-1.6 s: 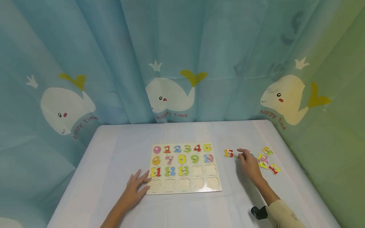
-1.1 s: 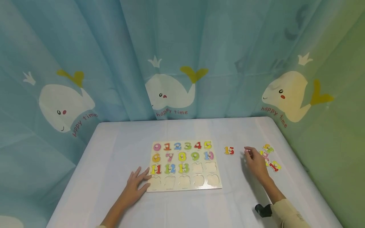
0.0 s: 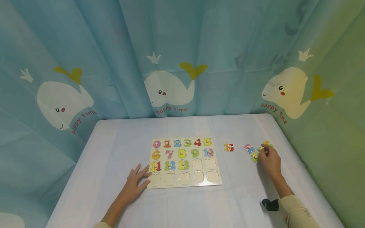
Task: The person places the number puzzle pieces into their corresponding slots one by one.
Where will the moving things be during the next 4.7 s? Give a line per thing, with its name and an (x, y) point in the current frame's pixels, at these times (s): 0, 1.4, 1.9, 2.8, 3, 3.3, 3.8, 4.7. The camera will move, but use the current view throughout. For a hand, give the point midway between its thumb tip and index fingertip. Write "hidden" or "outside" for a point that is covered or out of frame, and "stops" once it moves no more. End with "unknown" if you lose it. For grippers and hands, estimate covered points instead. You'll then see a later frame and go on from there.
pink and yellow number 14 piece: hidden (267, 156) (253, 152) (209, 164) (203, 165) (199, 164) stops
right hand: (263, 148) (265, 154) (253, 149) (207, 161) (202, 165) (198, 164) (195, 162) (207, 159)

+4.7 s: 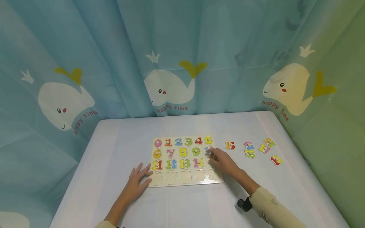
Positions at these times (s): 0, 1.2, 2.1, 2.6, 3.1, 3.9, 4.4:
orange and red number 15 piece: (230, 145) (230, 145) (230, 145) (229, 145) (227, 148) (213, 160) (211, 161)
right hand: (208, 157) (253, 148) (255, 141) (231, 142) (227, 147) (212, 157) (210, 159)

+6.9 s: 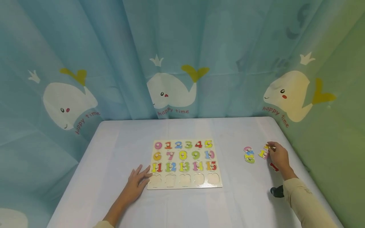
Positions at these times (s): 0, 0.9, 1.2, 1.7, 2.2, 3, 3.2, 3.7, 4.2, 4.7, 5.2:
green and orange number 16 piece: (269, 147) (268, 148) (254, 147) (224, 156) (198, 165) (167, 178) (162, 177) (156, 178) stops
right hand: (270, 147) (270, 144) (255, 144) (224, 152) (197, 164) (164, 178) (159, 178) (153, 177) (151, 178) (151, 178) (171, 171)

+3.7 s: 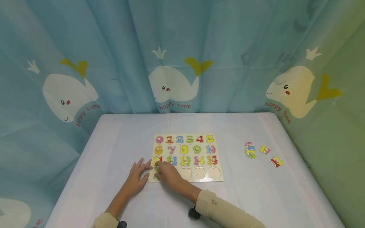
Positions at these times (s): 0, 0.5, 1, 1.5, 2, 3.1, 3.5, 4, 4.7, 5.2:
yellow and pink number 17 piece: (265, 149) (265, 149) (265, 149) (265, 149) (265, 149) (264, 149) (257, 146) (239, 148) (224, 149) (212, 153)
right hand: (154, 171) (152, 172) (152, 172) (173, 165) (226, 145) (267, 147) (259, 143) (241, 146) (224, 146) (211, 151)

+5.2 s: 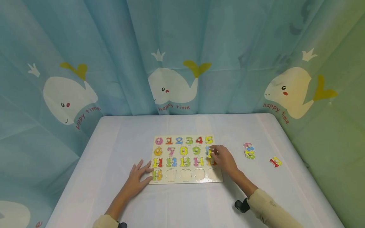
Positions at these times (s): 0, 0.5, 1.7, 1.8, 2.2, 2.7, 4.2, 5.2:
yellow and pink number 17 piece: (212, 154) (196, 160) (170, 174) stops
right hand: (210, 152) (196, 159) (169, 174) (168, 173) (169, 174) (182, 172) (259, 154) (278, 159)

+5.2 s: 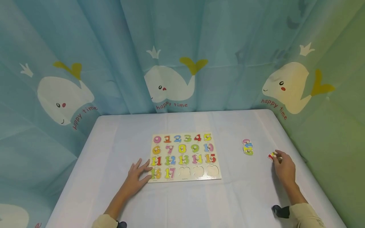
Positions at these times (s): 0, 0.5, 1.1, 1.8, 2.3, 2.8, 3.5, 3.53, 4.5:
red and yellow number 18 piece: (273, 156) (263, 155) (233, 157) (205, 166) (189, 173) (183, 171) stops
right hand: (276, 155) (266, 153) (235, 155) (206, 164) (188, 172) (182, 169) (194, 162) (197, 160) (250, 148)

